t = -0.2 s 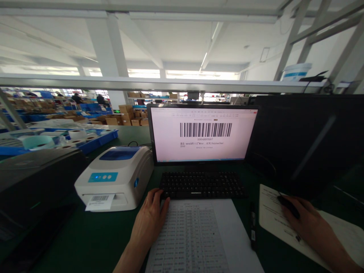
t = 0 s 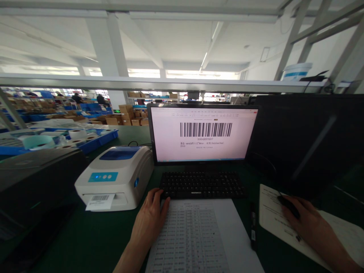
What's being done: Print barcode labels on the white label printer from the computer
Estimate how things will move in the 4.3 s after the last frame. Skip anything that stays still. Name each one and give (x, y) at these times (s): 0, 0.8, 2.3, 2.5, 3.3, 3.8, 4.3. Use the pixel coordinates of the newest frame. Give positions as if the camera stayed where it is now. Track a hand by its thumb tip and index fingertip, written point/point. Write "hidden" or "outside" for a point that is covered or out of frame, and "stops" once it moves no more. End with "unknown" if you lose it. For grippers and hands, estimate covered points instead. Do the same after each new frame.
left hand: (166, 198)/(164, 192) (166, 198)/(164, 192) (160, 198)/(162, 199) (160, 199)/(162, 200) (160, 198)/(162, 199) (160, 198)/(161, 195) (161, 198)/(161, 195)

